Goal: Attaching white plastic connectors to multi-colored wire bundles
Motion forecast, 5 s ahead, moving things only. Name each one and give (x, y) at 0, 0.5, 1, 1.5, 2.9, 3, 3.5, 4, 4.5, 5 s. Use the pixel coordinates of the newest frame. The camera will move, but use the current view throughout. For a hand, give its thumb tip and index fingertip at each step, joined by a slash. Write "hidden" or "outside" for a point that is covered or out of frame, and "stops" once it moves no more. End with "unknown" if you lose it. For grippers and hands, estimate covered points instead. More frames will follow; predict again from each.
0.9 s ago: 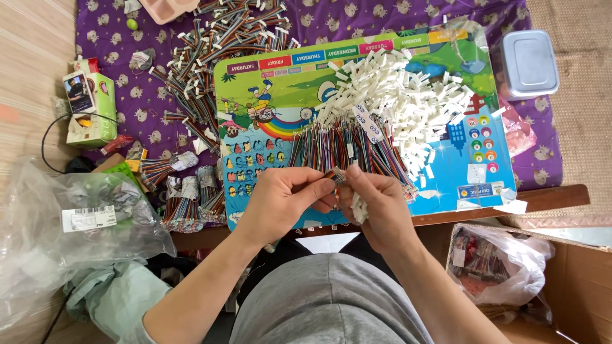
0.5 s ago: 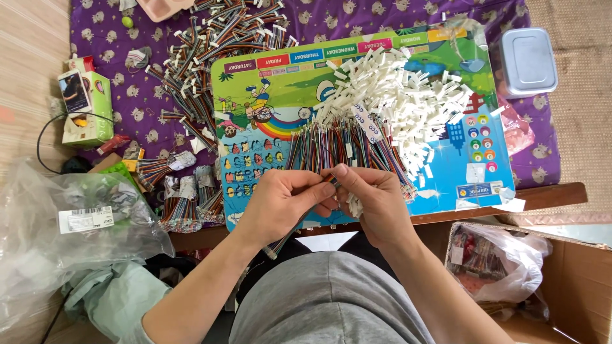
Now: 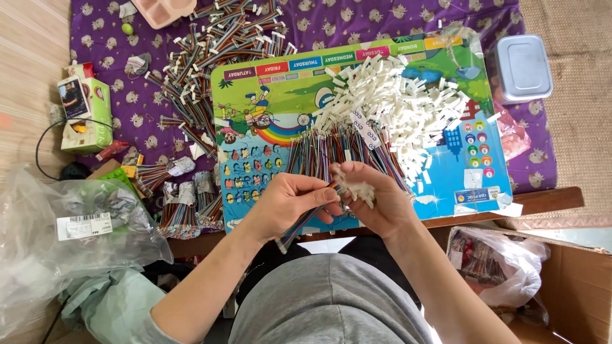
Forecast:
multi-colored wire bundle: (306, 216) (303, 203) (289, 194) (284, 203) (288, 211) (288, 210) (282, 206) (305, 188) (274, 126) (270, 116)
handful of white plastic connectors: (359, 192) (357, 192) (365, 203) (380, 206) (373, 198) (369, 196) (362, 198) (367, 196) (381, 193) (383, 206)
single white plastic connector: hidden (341, 174) (340, 178) (345, 189) (342, 188) (340, 182) (332, 190) (339, 179) (308, 120) (303, 107)
left hand: (336, 193)/(340, 199) (338, 181)/(341, 189) (338, 191)/(338, 199) (332, 198)/(329, 205) (330, 203)/(330, 207) (330, 198)/(331, 203) (321, 200)/(323, 215) (325, 189)/(321, 209) (303, 132)/(299, 141) (335, 207)/(337, 198)
right hand: (350, 173)/(340, 163) (348, 173)/(332, 160) (346, 181)/(334, 176) (353, 197)/(346, 185) (342, 194)/(340, 188) (343, 188)/(341, 184) (333, 198)/(332, 193) (336, 188)/(338, 184) (391, 162)/(370, 160) (365, 178)/(359, 193)

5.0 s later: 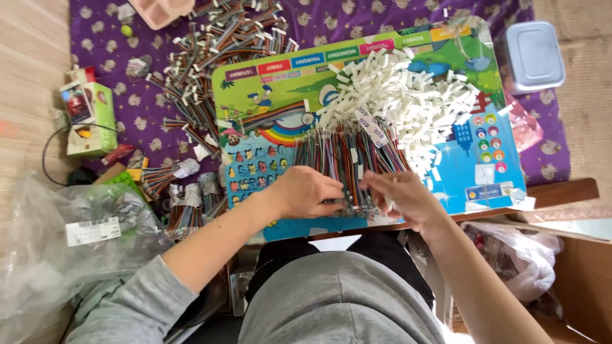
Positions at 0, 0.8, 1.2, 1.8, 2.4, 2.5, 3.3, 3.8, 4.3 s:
multi-colored wire bundle: hidden hidden (331, 174) (331, 180) (351, 189) (352, 178) (335, 219) (316, 226) (306, 217)
handful of white plastic connectors: (390, 204) (356, 209) (360, 207) (368, 238) (387, 243) (384, 240) (398, 207) (389, 203) (367, 195)
left hand: (341, 207)/(343, 197) (335, 206)/(334, 203) (324, 199)/(327, 197) (335, 196)/(331, 203) (340, 203)/(364, 206) (353, 221)/(367, 209) (368, 189)/(370, 201) (357, 199)/(354, 206) (341, 197)/(346, 202)
right hand: (371, 176)/(365, 192) (332, 190)/(336, 199) (339, 196)/(342, 203) (337, 219)/(335, 228) (357, 234)/(365, 240) (356, 233)/(360, 238) (377, 170)/(365, 174) (362, 173)/(359, 177) (357, 178)/(343, 163)

